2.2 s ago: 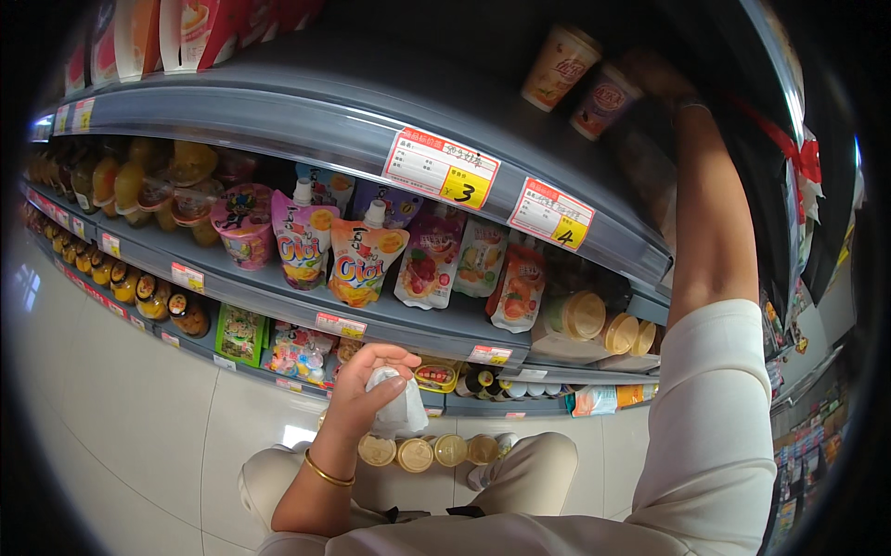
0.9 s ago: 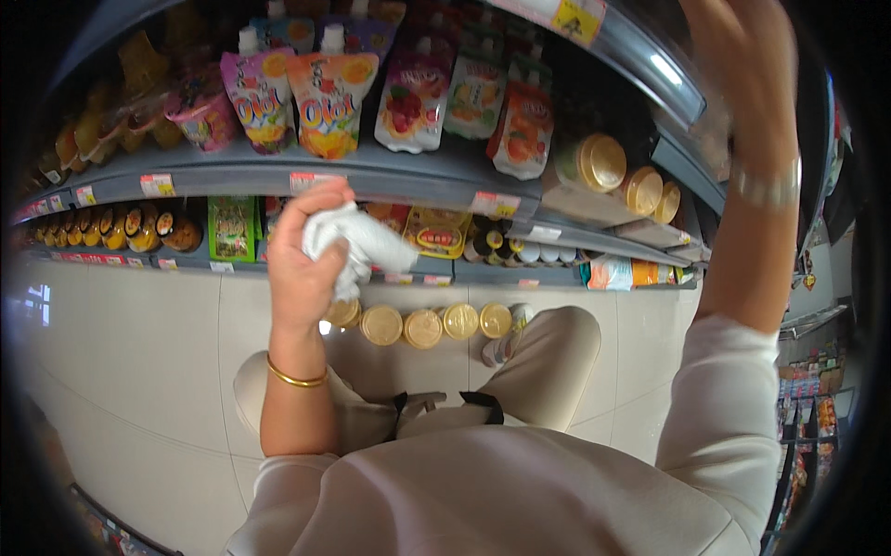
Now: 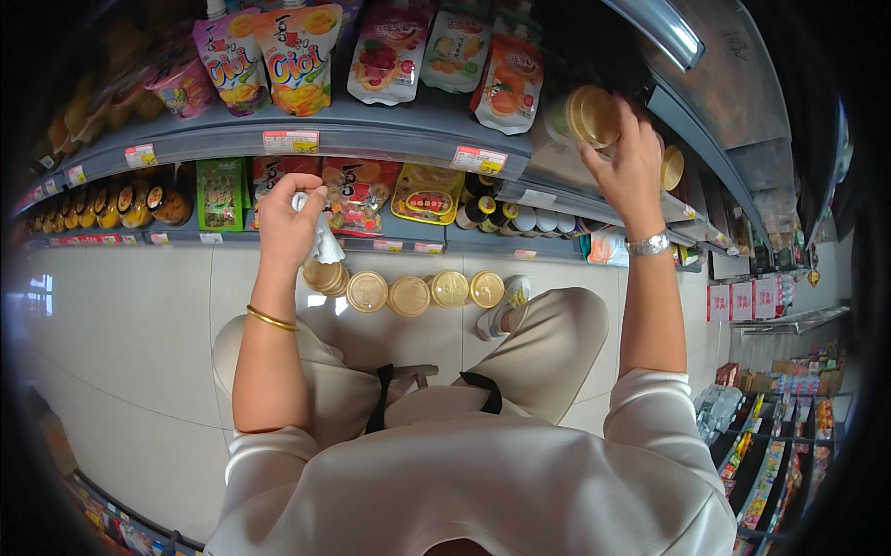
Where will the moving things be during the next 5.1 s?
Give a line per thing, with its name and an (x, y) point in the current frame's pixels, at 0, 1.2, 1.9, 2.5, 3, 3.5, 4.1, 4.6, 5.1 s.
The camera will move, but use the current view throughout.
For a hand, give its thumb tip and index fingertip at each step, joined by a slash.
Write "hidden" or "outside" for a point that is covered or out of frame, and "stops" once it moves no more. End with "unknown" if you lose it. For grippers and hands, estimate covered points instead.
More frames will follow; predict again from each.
white cloth: (323, 236) (328, 246) (335, 253) (338, 255) (327, 266) (320, 264) (322, 265) (370, 280) (375, 319)
bright green milk tea cup: (670, 167) (670, 167) (670, 167) (670, 167) (670, 167) (652, 163) (677, 221) (716, 221) (415, 121)
left hand: (321, 190)/(318, 185) (328, 200)/(322, 196) (344, 205)/(335, 197) (346, 208)/(338, 201) (334, 217)/(330, 211) (332, 226)/(327, 221) (334, 226)/(329, 221) (367, 222)/(389, 209) (369, 261)/(332, 145)

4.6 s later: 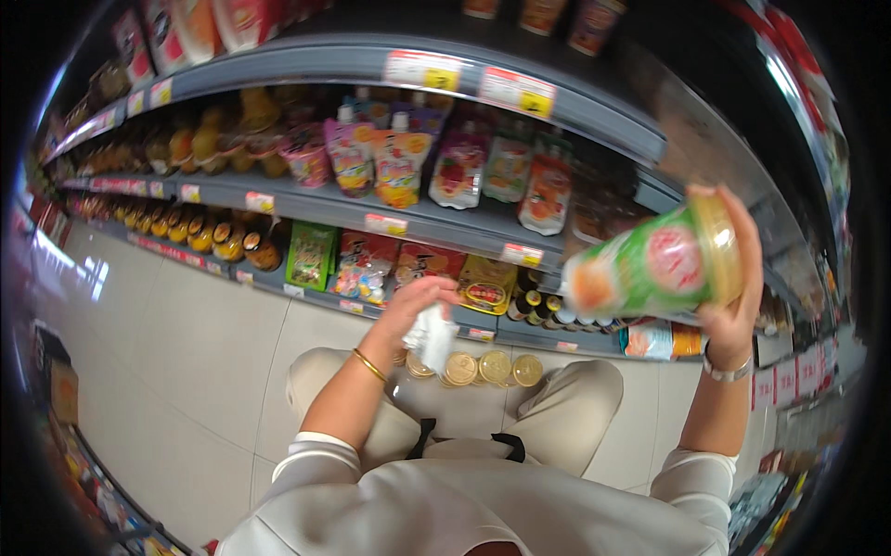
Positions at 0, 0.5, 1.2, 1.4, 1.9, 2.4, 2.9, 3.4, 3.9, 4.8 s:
white cloth: (432, 336) (444, 336) (439, 329) (439, 333) (437, 334) (420, 336) (426, 336) (450, 320) (457, 342) (455, 328)
bright green milk tea cup: (654, 264) (474, 219) outside outside outside hidden hidden hidden hidden outside
pink milk tea cup: (639, 238) (639, 238) (639, 238) (639, 238) (639, 238) (639, 238) (637, 234) (607, 286) (491, 258) outside
left hand: (435, 291)/(452, 287) (440, 292)/(423, 229) (458, 292)/(451, 279) (459, 296)/(453, 281) (458, 295)/(451, 282) (447, 305)/(442, 292) (457, 306)/(449, 291) (478, 322)/(469, 261) (442, 294)/(456, 264) (460, 295)/(463, 276)
right hand: (693, 311)/(710, 195) (488, 255)/(486, 133) outside outside outside (630, 168)/(626, 142) (628, 248)/(659, 242) (650, 282)/(639, 268) (545, 281)/(556, 231) outside

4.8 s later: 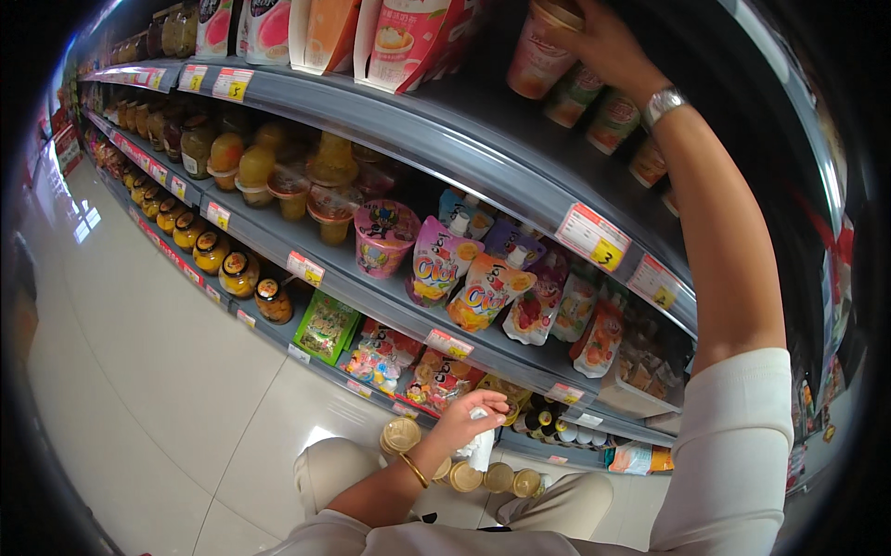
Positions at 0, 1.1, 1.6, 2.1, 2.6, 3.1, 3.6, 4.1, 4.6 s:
white cloth: (480, 445) (474, 446) (470, 453) (508, 496) (639, 363) stops
pink milk tea cup: (543, 50) (522, 61) stops
pale green milk tea cup: (526, 484) (526, 484) (526, 484) (526, 484) (526, 484) (516, 479) (539, 484) (548, 499) (637, 460)
left hand: (498, 419)/(503, 400) (496, 418)/(502, 400) (485, 427)/(487, 416) (485, 486)/(485, 472) (435, 418)/(435, 411) (444, 427)/(442, 420) (453, 449)/(451, 442) (521, 520)/(522, 481) (614, 500)/(624, 431)
right hand: (543, 30)/(557, 1) (582, 38)/(595, 13) (521, 484)/(529, 454) (515, 503)/(526, 477) (647, 377)/(652, 353) (510, 486)/(520, 463) (546, 482)/(554, 465) (574, 507)/(567, 457) (598, 494)/(611, 443)

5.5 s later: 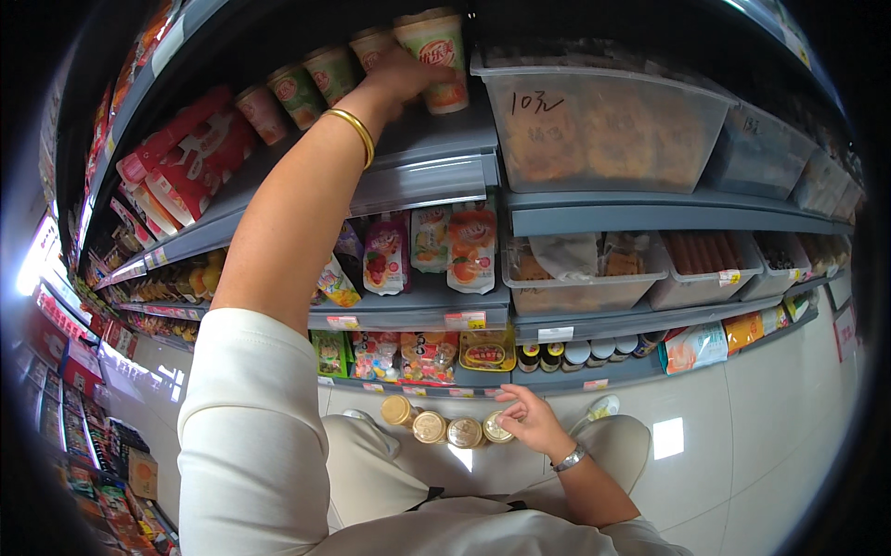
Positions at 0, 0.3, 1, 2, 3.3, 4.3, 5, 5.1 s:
left hand: (446, 74)/(431, 64) (442, 72)/(431, 65) outside/(697, 540) outside (416, 437)/(413, 428) (422, 450)/(422, 442) (417, 437)/(416, 433) (417, 435)/(416, 430)
right hand: (497, 421)/(502, 387) (498, 426)/(502, 391) (498, 425)/(501, 393) (492, 446)/(492, 417) outside outside outside outside

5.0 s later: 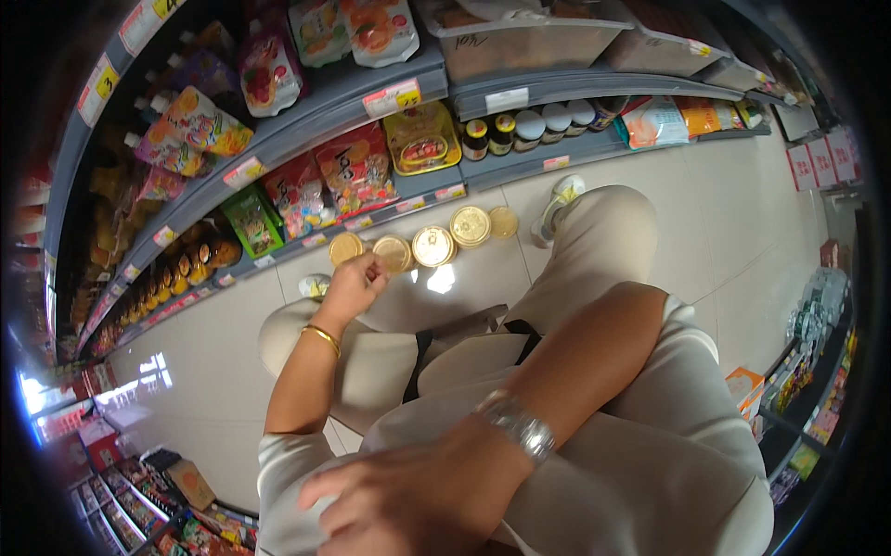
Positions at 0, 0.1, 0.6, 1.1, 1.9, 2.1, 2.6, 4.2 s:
bright green milk tea cup: (471, 225) (471, 225) (474, 228) (467, 210) (395, 158) hidden hidden hidden
left hand: (384, 275)/(380, 270) (383, 272)/(379, 267) (468, 251)/(474, 206) (459, 210)/(447, 175) (398, 172)/(332, 92) unknown
right hand: outside (447, 547)/(423, 534) (503, 132)/(494, 129) (484, 151)/(481, 147) (466, 242)/(438, 171) (468, 224)/(444, 167) (471, 223)/(446, 173) (548, 119)/(537, 97)

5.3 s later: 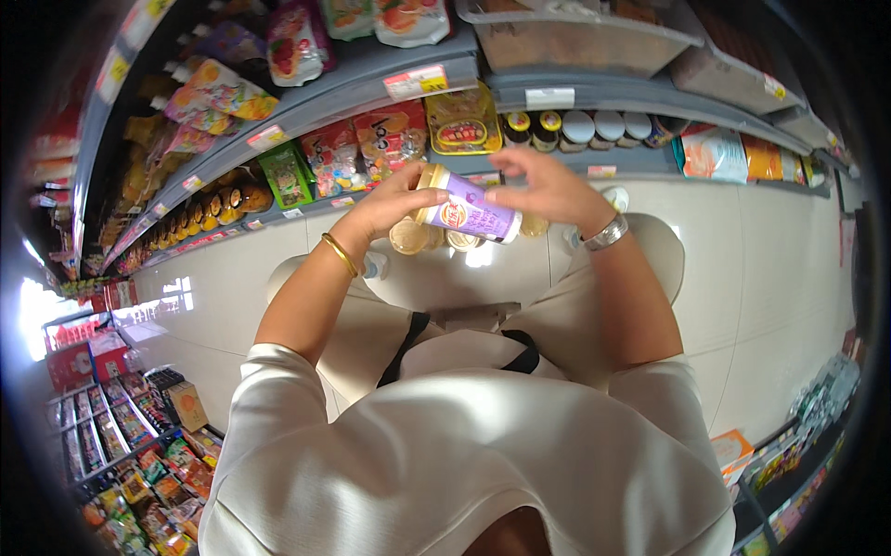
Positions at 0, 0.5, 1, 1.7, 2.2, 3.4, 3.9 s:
purple milk tea cup: (469, 207) (395, 195) hidden hidden hidden hidden hidden
pink milk tea cup: (412, 235) (412, 235) (412, 235) (412, 235) (412, 235) (428, 225) (434, 182)
left hand: (447, 192)/(444, 178) (418, 191)/(376, 143) unknown
right hand: (487, 192)/(489, 157) (462, 230)/(456, 163) (478, 196)/(472, 154) (468, 217)/(456, 173) (468, 218)/(458, 174) (484, 169)/(485, 145) (456, 220)/(455, 171)

